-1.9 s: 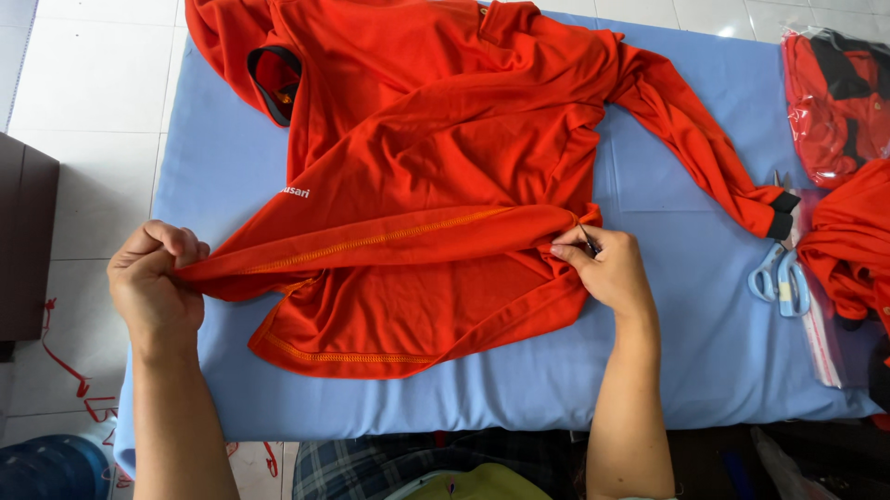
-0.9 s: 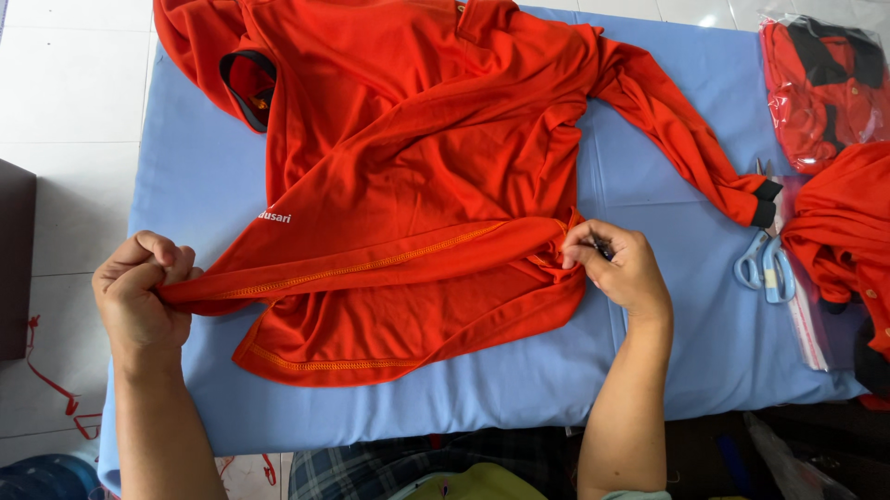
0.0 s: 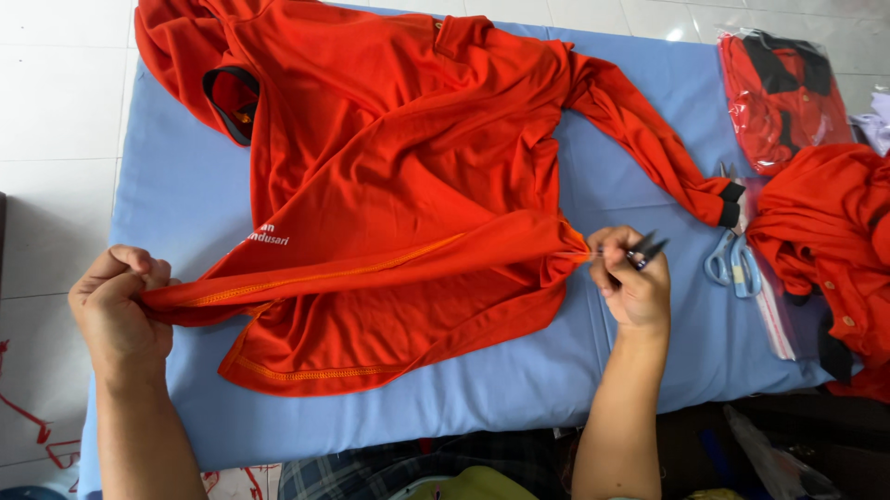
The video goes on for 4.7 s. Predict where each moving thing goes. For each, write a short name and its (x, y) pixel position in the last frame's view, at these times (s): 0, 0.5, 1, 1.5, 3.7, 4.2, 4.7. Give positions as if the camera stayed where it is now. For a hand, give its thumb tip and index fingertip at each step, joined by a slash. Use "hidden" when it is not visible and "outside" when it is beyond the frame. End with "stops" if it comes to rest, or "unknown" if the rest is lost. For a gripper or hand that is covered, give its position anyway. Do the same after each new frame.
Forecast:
red long-sleeved shirt: (400, 187) (400, 182) (411, 177) (418, 195) (399, 193) (414, 188) (417, 192)
dark blue thread snips: (641, 256) (749, 342) (689, 346) (632, 350) (564, 283) (571, 293) (591, 377)
left hand: (146, 304)/(141, 291) (129, 308)/(122, 289) (179, 271)/(171, 235) (568, 475)/(555, 498) unknown
right hand: (613, 259)/(611, 265) (728, 370)/(721, 380) outside (585, 347)/(589, 354) (537, 295)/(537, 271) (543, 295)/(546, 276) (606, 359)/(575, 360)

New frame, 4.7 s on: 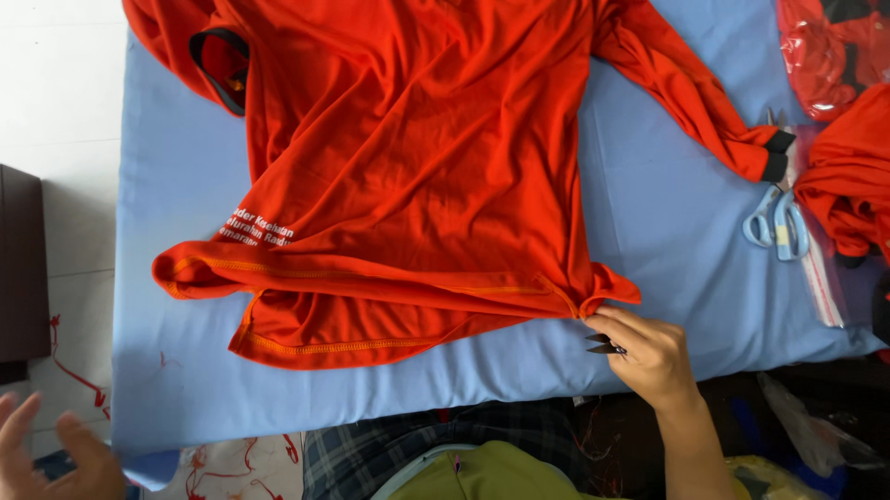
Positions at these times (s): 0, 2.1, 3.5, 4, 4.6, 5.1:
red long-sleeved shirt: (417, 153) (438, 186) (434, 186) (430, 197) (426, 192) (423, 190)
dark blue thread snips: (609, 346) hidden (687, 277) stops
scissors with light blue handles: (776, 201) (776, 201) (776, 201) (769, 239) (634, 338) (480, 358)
left hand: (67, 420)/(39, 405) (477, 472)/(432, 474) (382, 349)/(376, 330) (393, 290)/(396, 291) (412, 260)/(412, 262) (411, 272)/(429, 263)
right hand: (626, 327)/(592, 328) outside (732, 267)/(745, 253) (754, 259)/(771, 276) (643, 400)/(611, 388) (453, 431)/(493, 413)

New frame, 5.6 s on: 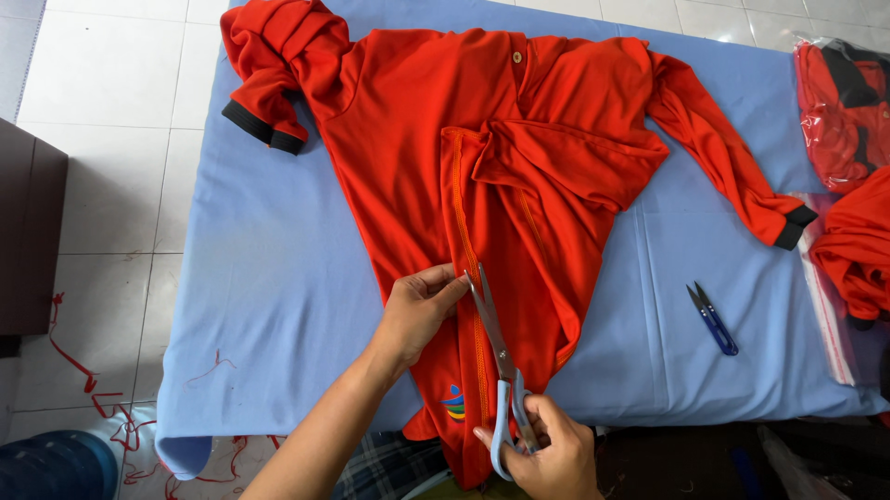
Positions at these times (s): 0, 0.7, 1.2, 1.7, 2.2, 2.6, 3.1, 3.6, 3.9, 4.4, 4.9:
scissors with light blue handles: (506, 372) (507, 377) (506, 372) (505, 371) (501, 358) (502, 358) (503, 356) (501, 355) (499, 347) (517, 347) (542, 265)
left hand: (470, 285)/(483, 280) (471, 284)/(483, 279) (472, 284)/(480, 286) (472, 284)/(481, 281) (474, 287)/(486, 264) (474, 287)/(484, 264) (474, 286)/(474, 293) (472, 283)/(483, 258) (472, 286)/(480, 261) (469, 286)/(477, 255) (464, 279)/(481, 276)
right hand: (477, 442)/(521, 430) (479, 443)/(524, 433) (487, 428)/(516, 429) (489, 428)/(513, 431) (478, 420)/(513, 423) (478, 420)/(516, 425) (491, 413)/(518, 426) (476, 418)/(514, 421) (479, 409)/(513, 416) (494, 412)/(520, 420) (483, 321)/(512, 297)

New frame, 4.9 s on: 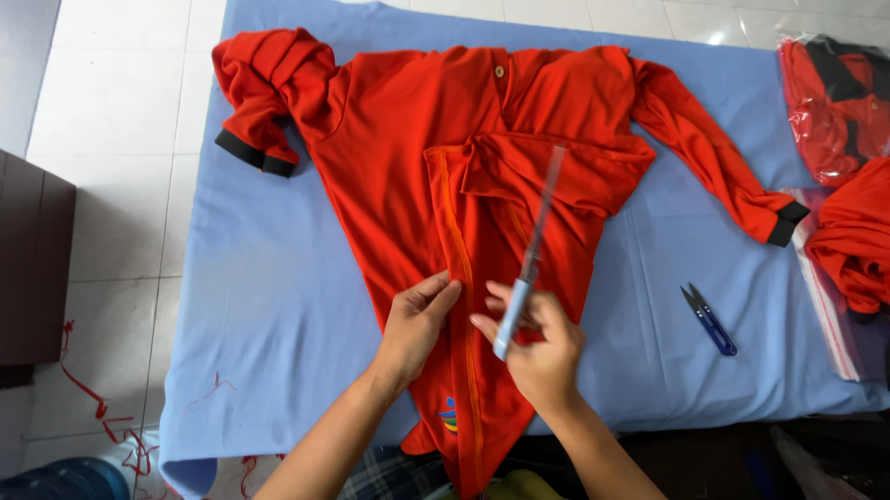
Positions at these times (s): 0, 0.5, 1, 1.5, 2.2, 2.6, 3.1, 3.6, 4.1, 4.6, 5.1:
scissors with light blue handles: (527, 274) (528, 238) (521, 230) (492, 266) (503, 333) (504, 336) (504, 332) (504, 333) (503, 333) (498, 322) (501, 323)
left hand: (457, 290)/(474, 287) (453, 291)/(464, 280) (464, 263)/(461, 238) (457, 251)/(462, 241) (463, 254)/(476, 252) (463, 253)/(477, 246) (464, 255)/(475, 249) (462, 256)/(475, 246) (460, 254)/(472, 250) (465, 261)/(470, 234) (462, 254)/(473, 243)
right hand: (476, 330)/(502, 306) (479, 301)/(503, 288) (486, 298)/(502, 282) (483, 334)/(498, 315) (478, 391)/(528, 394) (478, 397)/(527, 396) (481, 392)/(524, 388) (483, 389)/(522, 391) (484, 392)/(522, 397) (470, 386)/(525, 386) (480, 381)/(517, 383)

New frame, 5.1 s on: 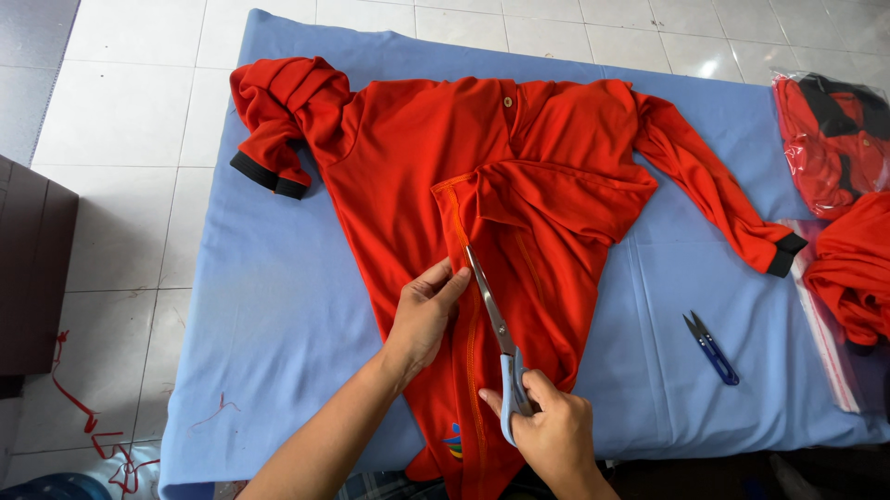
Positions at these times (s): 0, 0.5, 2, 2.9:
scissors with light blue handles: (506, 347) (498, 341) (496, 329) (495, 324)
left hand: (470, 278)/(481, 268) (470, 279)/(478, 254) (468, 279)/(475, 247) (454, 259)/(467, 241)
right hand: (485, 406)/(522, 409) (467, 406)/(526, 406) (471, 390)/(512, 391) (474, 384)/(514, 387)

